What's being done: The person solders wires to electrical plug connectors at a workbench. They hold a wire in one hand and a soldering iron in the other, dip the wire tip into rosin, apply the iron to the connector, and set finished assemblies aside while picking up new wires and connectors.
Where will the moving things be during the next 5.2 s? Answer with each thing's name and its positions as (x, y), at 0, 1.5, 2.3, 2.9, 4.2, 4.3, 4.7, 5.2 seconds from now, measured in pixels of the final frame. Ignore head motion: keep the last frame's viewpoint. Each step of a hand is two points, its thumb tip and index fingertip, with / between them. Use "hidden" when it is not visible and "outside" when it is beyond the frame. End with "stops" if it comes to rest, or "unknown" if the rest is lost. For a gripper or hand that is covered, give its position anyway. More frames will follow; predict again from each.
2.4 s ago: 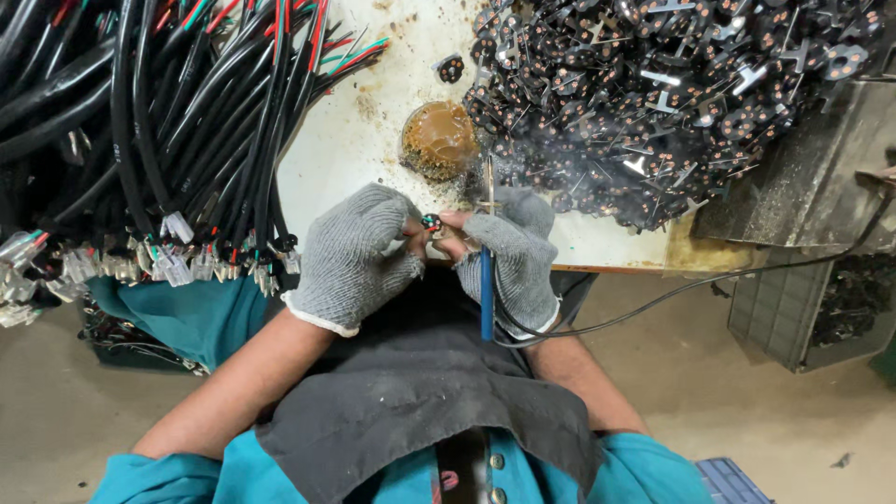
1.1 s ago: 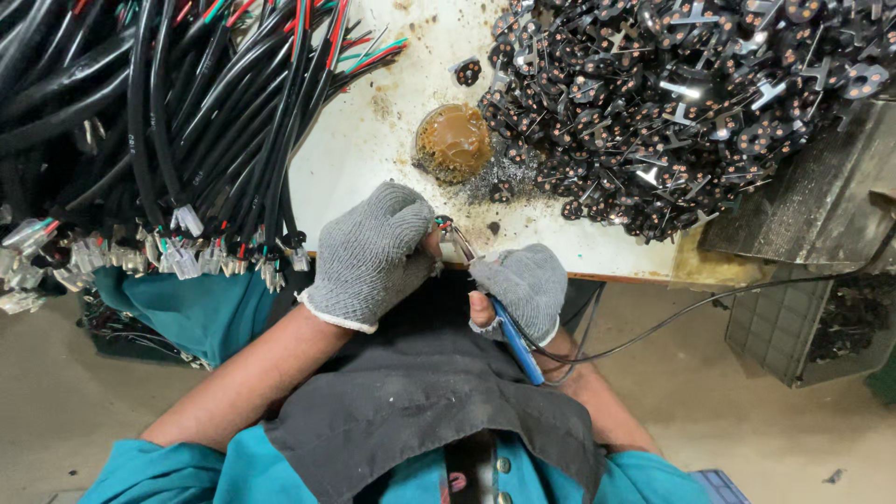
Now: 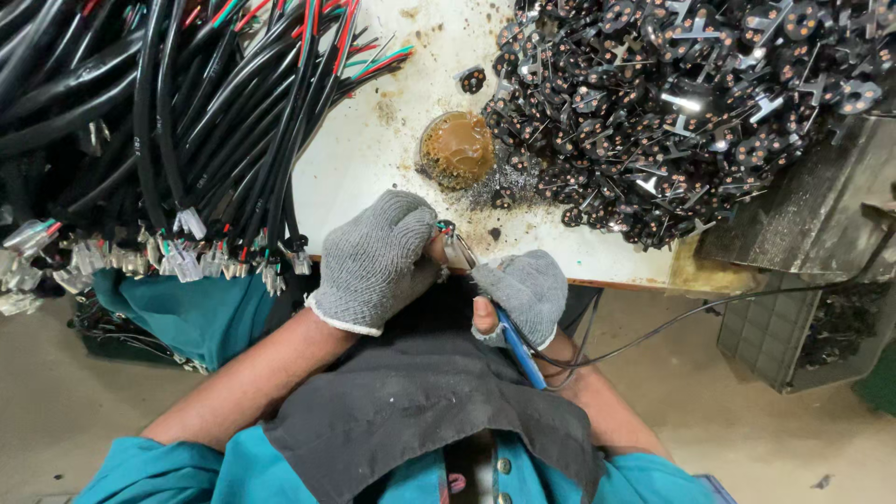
blue-handled soldering iron: (498, 311) (545, 278) (517, 261) (518, 237) (507, 254) (508, 257) (508, 248) (562, 282)
black cable with colored wires: (431, 238) (434, 235) (437, 234) (436, 233) (459, 315) hidden hidden hidden
black cable with colored wires: hidden hidden hidden hidden hidden hidden (292, 125) (394, 278)
round black plug connector: (501, 199) (501, 199) (493, 213) (488, 222) (468, 224) (467, 228) (460, 225) (454, 226)
left hand: (433, 249)/(431, 227) (442, 230)/(429, 223) (442, 225)/(433, 220) (443, 227)/(430, 222) (466, 319)/(476, 298) (399, 261)/(390, 252) (295, 163)/(267, 139) (372, 300)/(373, 280)
right hand: (472, 293)/(471, 273) (508, 270)/(537, 232) (487, 240)/(487, 230) (486, 227)/(500, 203) (476, 234)/(483, 222) (468, 238)/(483, 222) (452, 242)/(478, 218) (483, 280)/(506, 248)

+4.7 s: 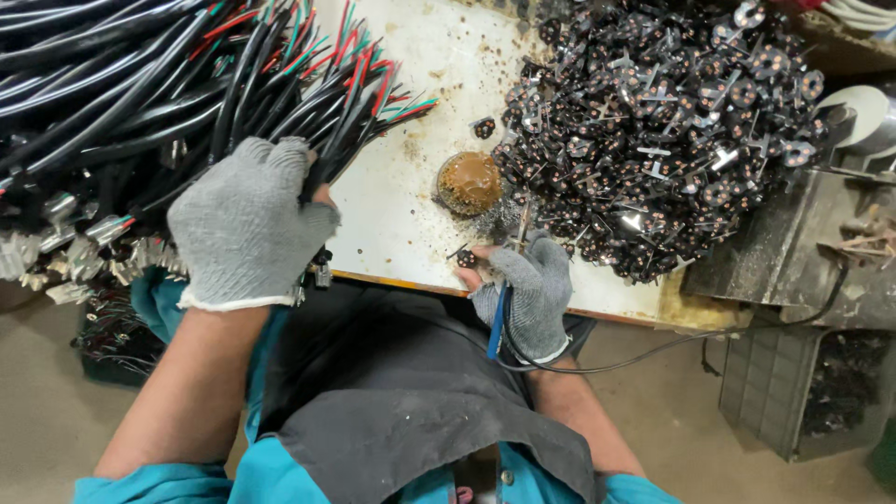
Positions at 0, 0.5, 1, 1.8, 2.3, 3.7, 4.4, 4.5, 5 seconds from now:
blue-handled soldering iron: (508, 283) (558, 312) (536, 311) (546, 303) (539, 302) (505, 295) (508, 328) (508, 329) (501, 339)
black cable with colored wires: (325, 161) (402, 302) (428, 306) (420, 305) (416, 297) (397, 204) (428, 267) stops
left hand: (323, 194)/(302, 171) (380, 321)/(382, 303) (431, 338)/(436, 305) (456, 317)/(449, 305) (453, 311)/(444, 295) (433, 206)/(414, 201) (437, 273)/(431, 267) stops
right hand: (456, 275)/(482, 253) (485, 307)/(506, 279) (469, 304)/(477, 297) (470, 305)/(488, 296) (469, 302)/(508, 280) (462, 276)/(476, 259) (480, 334)/(498, 285) (471, 329)/(490, 293) (475, 317)/(478, 299)

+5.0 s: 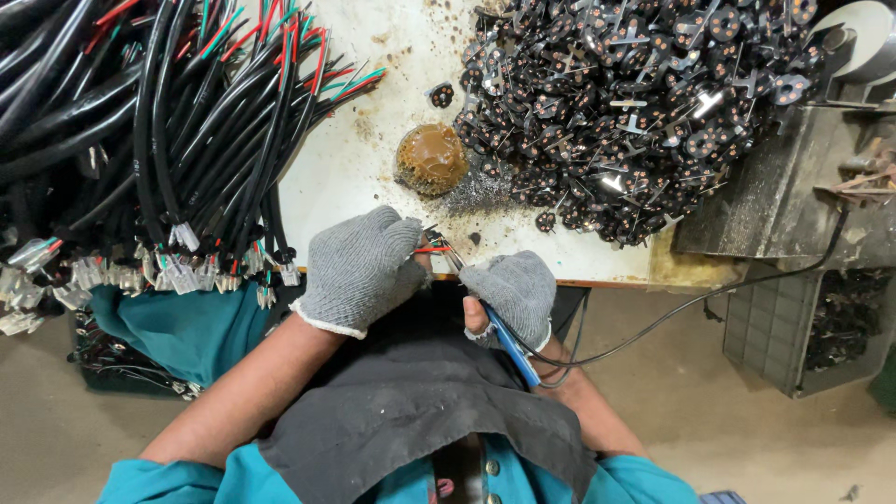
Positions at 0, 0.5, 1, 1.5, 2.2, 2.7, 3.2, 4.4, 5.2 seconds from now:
blue-handled soldering iron: (491, 315) (478, 315) (491, 317) (479, 319) (509, 273) (498, 262) (510, 268) (507, 267) (505, 276)
black cable with colored wires: (413, 251) (414, 253) (416, 250) (416, 253) (419, 247) (419, 252) (405, 257) (357, 186) (368, 258)
round black plug connector: (434, 239) (434, 239) (434, 239) (434, 239) (437, 236) (431, 237) (437, 235) (364, 126) (410, 221)
left hand: (420, 256)/(412, 247) (421, 262)/(412, 249) (424, 254)/(415, 245) (426, 255)/(416, 247) (428, 252)/(419, 240) (432, 258)/(421, 243) (430, 264)/(424, 262) (399, 185)/(383, 186) (397, 275)/(390, 271)
right hand: (463, 296)/(464, 277) (460, 302)/(453, 286) (468, 301)/(467, 279) (462, 302)/(455, 290) (471, 254)/(496, 227) (451, 252)/(468, 233) (438, 279)/(460, 260) (454, 249)/(487, 240) (442, 262)/(463, 240)

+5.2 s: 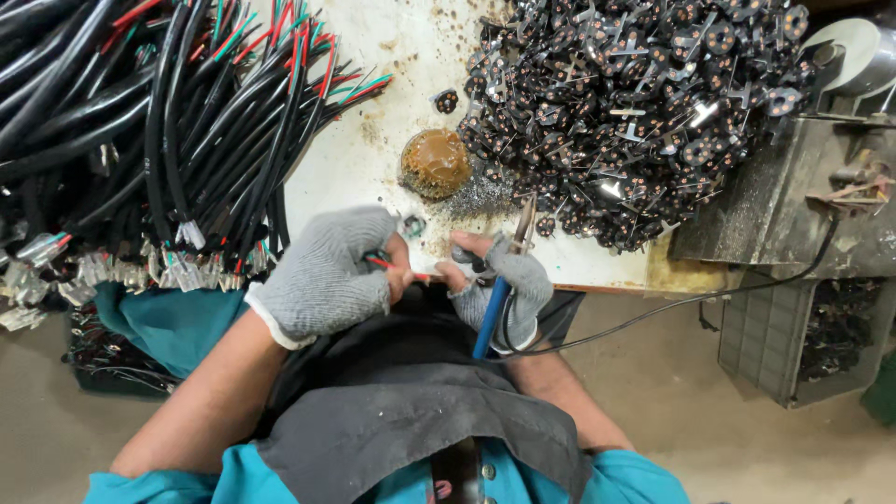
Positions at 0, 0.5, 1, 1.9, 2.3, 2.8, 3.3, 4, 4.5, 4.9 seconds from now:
blue-handled soldering iron: (504, 280) (485, 277) (477, 274) (484, 324) (477, 320) (480, 321) (490, 323) (483, 324) (506, 312) (513, 288)
black cable with colored wires: (370, 260) (403, 304) (402, 259) (410, 256) stops
round black plug connector: (412, 224) (446, 266) (422, 251) (426, 249) stops
left hand: (397, 278)/(391, 273) (420, 316)/(419, 297) (410, 265)/(399, 255) (414, 253)/(406, 248) (419, 262)/(411, 244) (421, 260)/(411, 245) (419, 255)/(411, 243) stops
right hand: (442, 266)/(463, 244) (444, 269)/(447, 252) (422, 276)/(439, 246) (448, 310)/(459, 283) (455, 310)/(453, 288) (456, 312)/(456, 289) (465, 306)/(462, 285) (461, 310)/(456, 290) (475, 299)/(482, 276) (484, 296)/(484, 278)

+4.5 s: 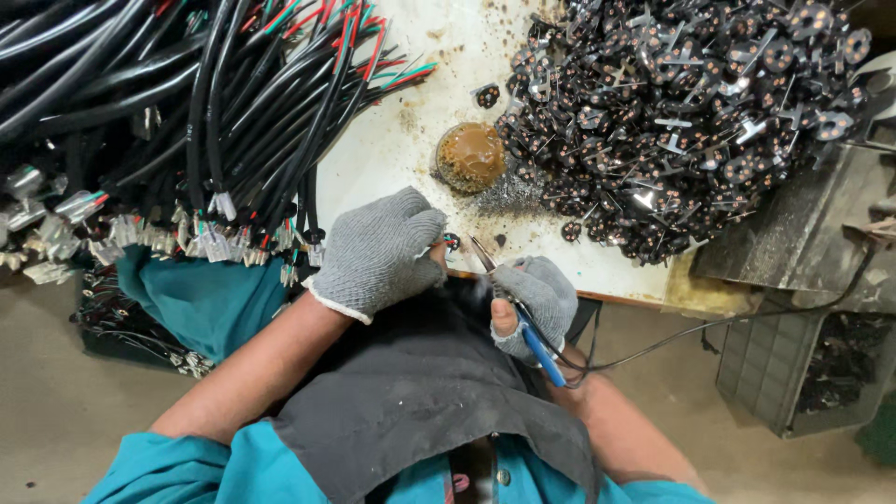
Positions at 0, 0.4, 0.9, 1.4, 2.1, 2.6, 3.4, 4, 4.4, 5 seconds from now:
blue-handled soldering iron: (519, 314) (529, 291) (592, 276) (559, 286) (508, 326) (513, 329) (520, 281) (500, 279) (524, 270) (511, 267)
black cable with colored wires: (434, 249) (433, 248) (432, 246) (435, 247) (437, 250) (437, 251) (439, 248) (439, 250) (372, 300) hidden
round black plug connector: (570, 231) (570, 231) (557, 236) (496, 241) (496, 241) (496, 241) (499, 241) (486, 225) (485, 224) (465, 241)
left hand: (439, 245)/(433, 232) (435, 245)/(432, 231) (437, 244)/(432, 231) (441, 246)/(432, 235) (442, 247)/(435, 235) (443, 246)/(439, 233) (443, 245)/(436, 233) (442, 244)/(434, 236) (379, 309)/(380, 266) (453, 251)/(447, 256)
right hand: (490, 298)/(499, 276) (500, 295)/(500, 278) (554, 240)/(564, 239) (507, 259)/(523, 261) (480, 310)/(474, 296) (484, 308)/(481, 294) (485, 258)/(490, 251) (486, 252)/(480, 248) (488, 242)/(495, 243) (481, 264)/(485, 242)

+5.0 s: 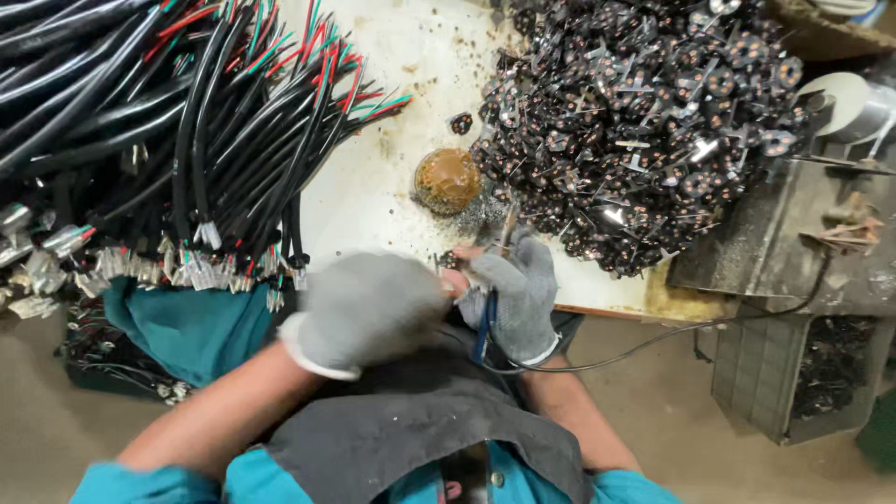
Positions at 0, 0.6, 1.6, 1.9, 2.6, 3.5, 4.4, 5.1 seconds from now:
blue-handled soldering iron: (494, 284) (492, 285) (510, 319) (517, 318) (515, 309) (523, 302) (484, 292) (495, 341)
black cable with colored wires: (297, 154) (250, 169) (406, 314) (410, 298) (389, 301) (371, 240) (360, 244) (407, 279)
left hand: (435, 270)/(429, 275) (256, 197)/(227, 186) (398, 354)/(419, 309) (436, 319)/(436, 293) (424, 310)/(431, 294) (416, 241)/(394, 237) (405, 241)/(386, 238) (417, 291)/(413, 266)
right hand: (465, 282)/(468, 260) (442, 278)/(462, 258) (443, 309)/(451, 300) (442, 305)/(454, 301) (444, 302)/(455, 301) (465, 278)/(484, 282) (436, 277)/(457, 259) (464, 323)/(477, 309)

